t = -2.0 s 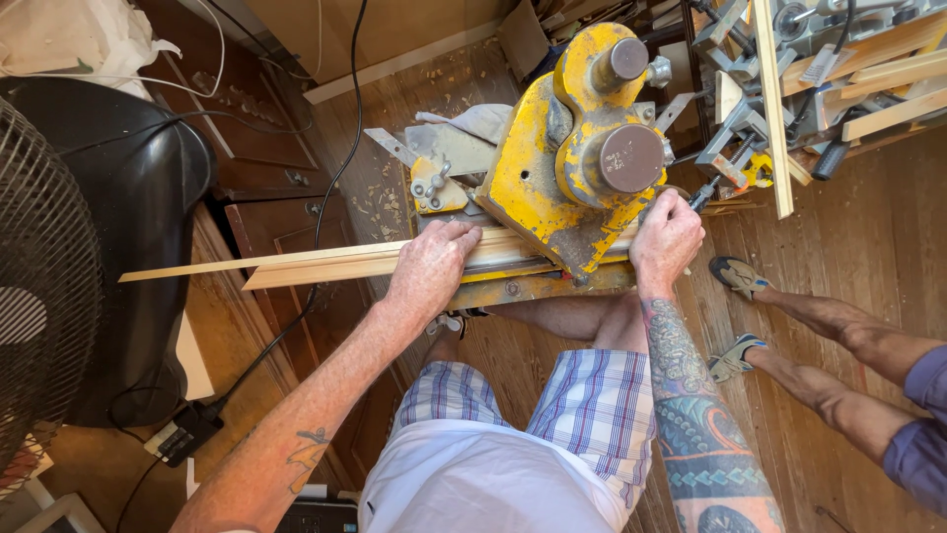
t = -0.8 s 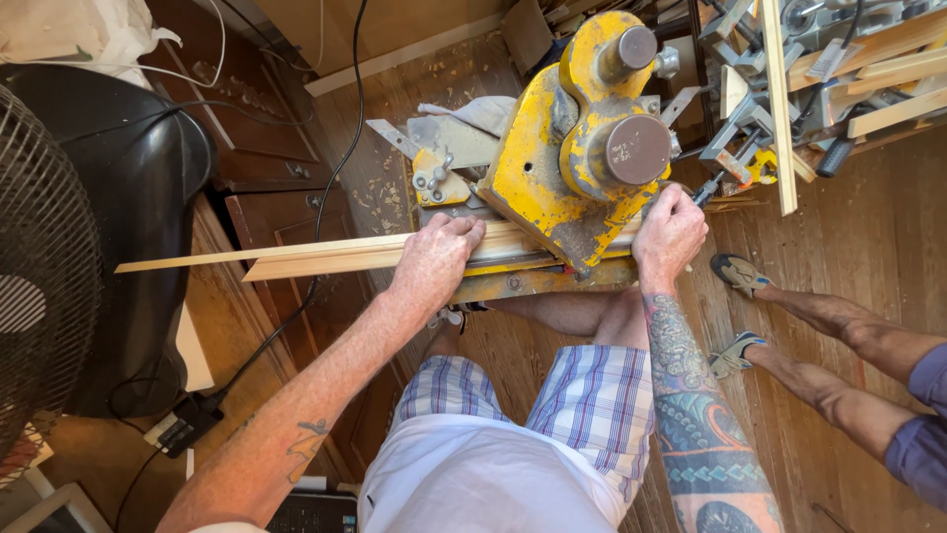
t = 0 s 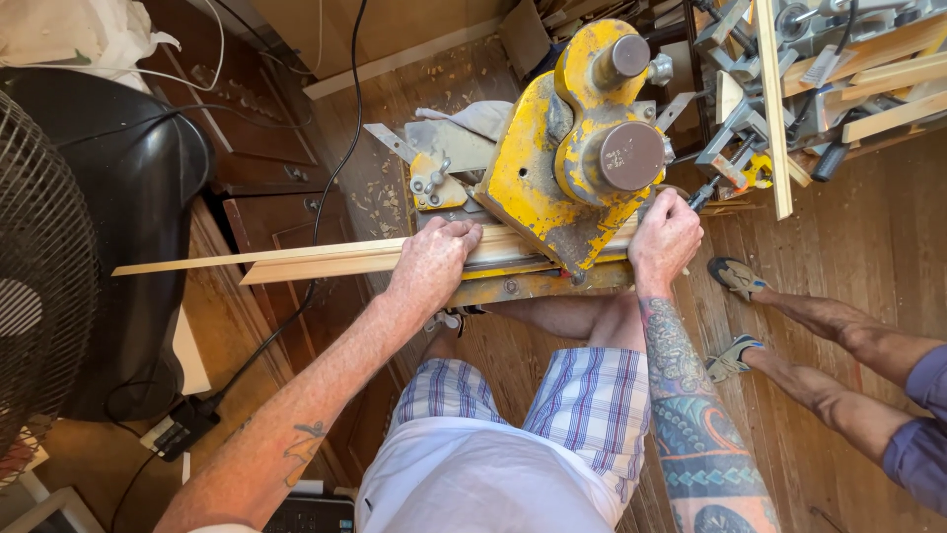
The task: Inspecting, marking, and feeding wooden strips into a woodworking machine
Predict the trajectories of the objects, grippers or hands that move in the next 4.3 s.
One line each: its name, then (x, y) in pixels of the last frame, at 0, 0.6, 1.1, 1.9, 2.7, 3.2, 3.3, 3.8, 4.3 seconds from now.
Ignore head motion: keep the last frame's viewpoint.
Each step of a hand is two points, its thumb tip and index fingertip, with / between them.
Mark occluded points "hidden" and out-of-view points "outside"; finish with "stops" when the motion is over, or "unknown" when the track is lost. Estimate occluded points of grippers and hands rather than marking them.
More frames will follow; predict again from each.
thin mitred wooden strip: (329, 249) (333, 251) (333, 251) (331, 250) (332, 253) (333, 263) (338, 276) (446, 532) (450, 498)
short wooden spacer block: hidden hidden hidden hidden hidden (490, 251) (489, 276) (631, 512) (678, 486)
left hand: (457, 248)/(482, 231) (459, 248)/(479, 241) (461, 249)/(479, 243) (461, 245)/(476, 245) (467, 243)/(479, 237) (451, 267)/(462, 259) (463, 288)/(472, 277) outside outside/(700, 531)
right hand: (673, 192)/(651, 222) (672, 192)/(647, 222) (666, 193)/(650, 223) (670, 191)/(655, 219) (672, 192)/(651, 223) (670, 194)/(651, 223) (675, 194)/(653, 221) (716, 214)/(700, 237) (711, 519)/(660, 462)

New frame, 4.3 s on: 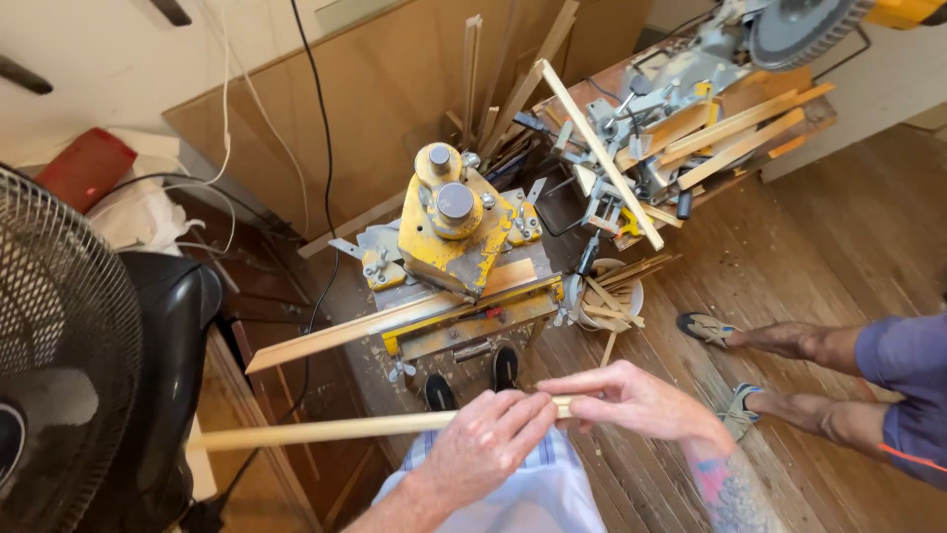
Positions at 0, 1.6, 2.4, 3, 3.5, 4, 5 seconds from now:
thin mitred wooden strip: (377, 425) (381, 428) (446, 163) (510, 141) (528, 95) (520, 76) (523, 72)
thin mitred wooden strip: (602, 154) (593, 132) (815, 156) (552, 142) (561, 116) (545, 79) (553, 67)
short wooden spacer block: (556, 406) (469, 248) stops
left hand: (540, 420)/(551, 407) (328, 410)/(376, 386) (461, 62)/outside outside outside unknown
right hand: (569, 409)/(539, 390) (600, 164)/(606, 162) (797, 83)/(790, 84) (540, 176)/(581, 102) (519, 175)/(555, 123) (492, 187)/(534, 141) (481, 249)/(494, 220)

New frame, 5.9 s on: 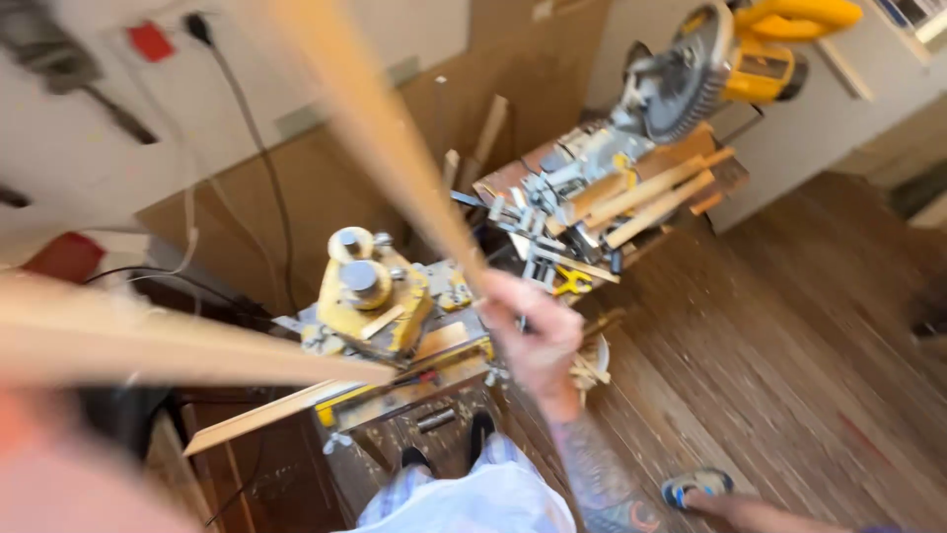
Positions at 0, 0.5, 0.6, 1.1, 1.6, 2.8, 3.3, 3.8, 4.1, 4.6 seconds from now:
thin mitred wooden strip: (104, 341) (386, 427) (362, 439) (289, 444) (275, 441) (239, 426) (242, 416) (247, 397) (255, 404) (243, 408)
thin mitred wooden strip: (407, 170) (538, 230) (534, 226) (528, 225) (501, 252) stops
short wooden spacer block: (382, 321) (382, 321) (382, 321) (382, 321) (381, 334) (406, 412) (388, 392) hidden hidden hidden
right hand: (468, 299)/(478, 283) (565, 268)/(563, 266) (560, 270)/(563, 267) (544, 261)/(547, 251) (386, 330)/(377, 332) (419, 401)/(414, 385) (444, 370)/(441, 374) (468, 298)/(461, 313) (488, 298)/(482, 316) (477, 297)/(483, 302)

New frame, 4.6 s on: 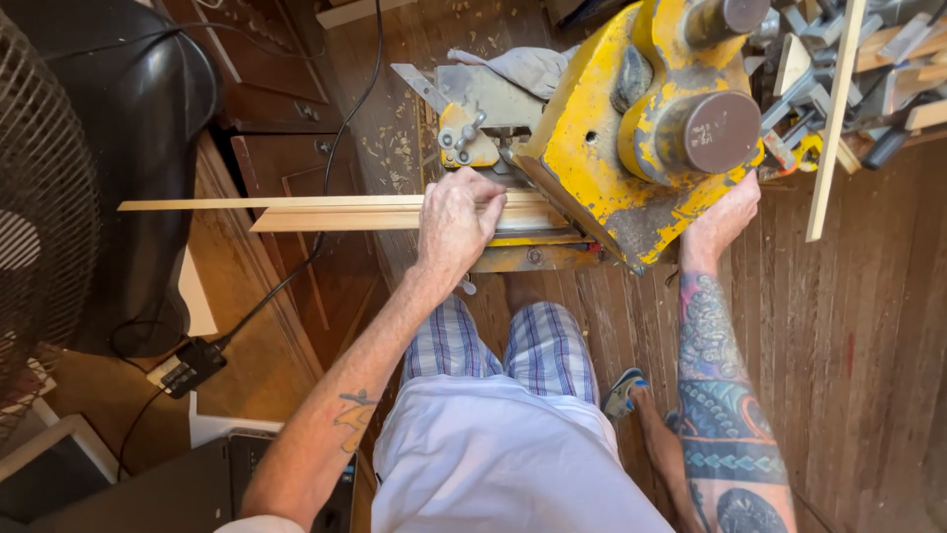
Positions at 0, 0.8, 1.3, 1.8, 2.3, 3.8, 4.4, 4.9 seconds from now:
thin mitred wooden strip: (340, 201) (362, 207) (357, 204) (358, 204) (353, 205) (354, 204) (345, 204) (352, 210)
right hand: (717, 155)/(717, 164) (735, 159)/(716, 170) (726, 171)/(713, 176) (724, 176)/(712, 175) (726, 157)/(712, 169) (725, 148)/(708, 174) (731, 148)/(710, 170) (748, 149)/(703, 174)

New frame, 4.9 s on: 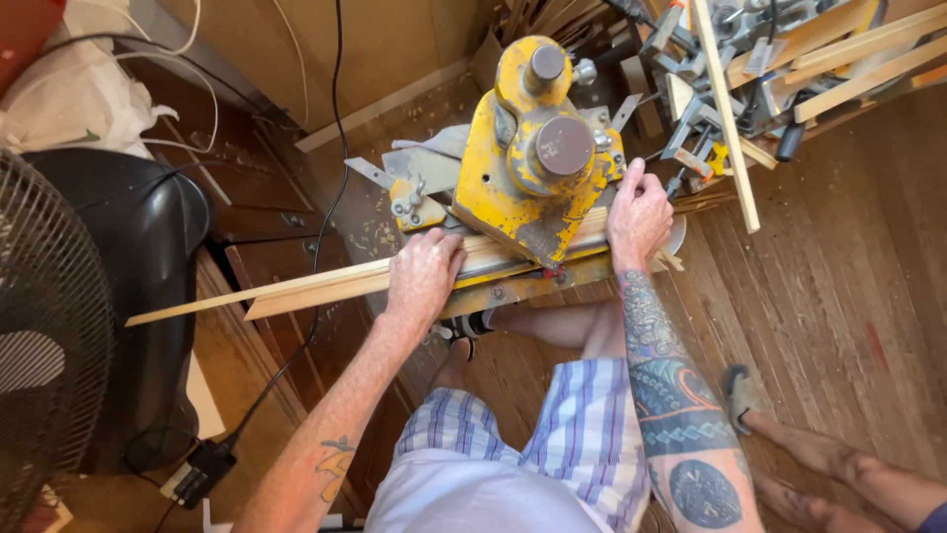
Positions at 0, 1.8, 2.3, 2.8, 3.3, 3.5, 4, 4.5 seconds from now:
thin mitred wooden strip: (725, 107) (825, 58) hidden hidden hidden hidden hidden hidden
right hand: (642, 155)/(621, 185) (795, 168)/(814, 132) (704, 218)/(746, 129) (632, 225)/(674, 152) (645, 220)/(723, 150) (648, 213)/(721, 147) (665, 202)/(736, 165) (663, 199)/(722, 185)

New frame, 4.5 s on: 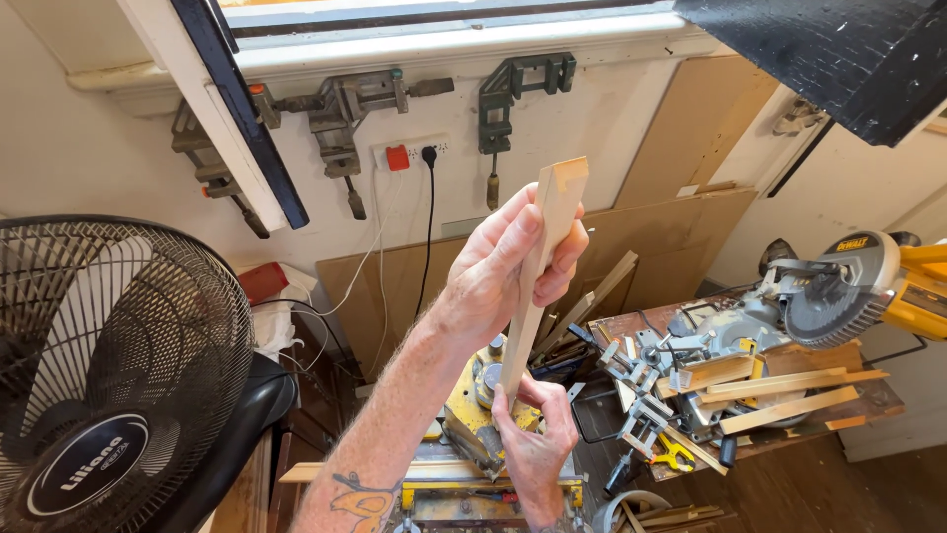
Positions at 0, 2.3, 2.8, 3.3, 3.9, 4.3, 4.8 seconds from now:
thin mitred wooden strip: (530, 296) hidden hidden outside (350, 506) (383, 455) (356, 467)
thin mitred wooden strip: (539, 296) (639, 407) stops
right hand: (501, 386)/(515, 381) outside outside outside (506, 529)/(503, 512) (545, 490)/(543, 486) (574, 448)/(565, 446)

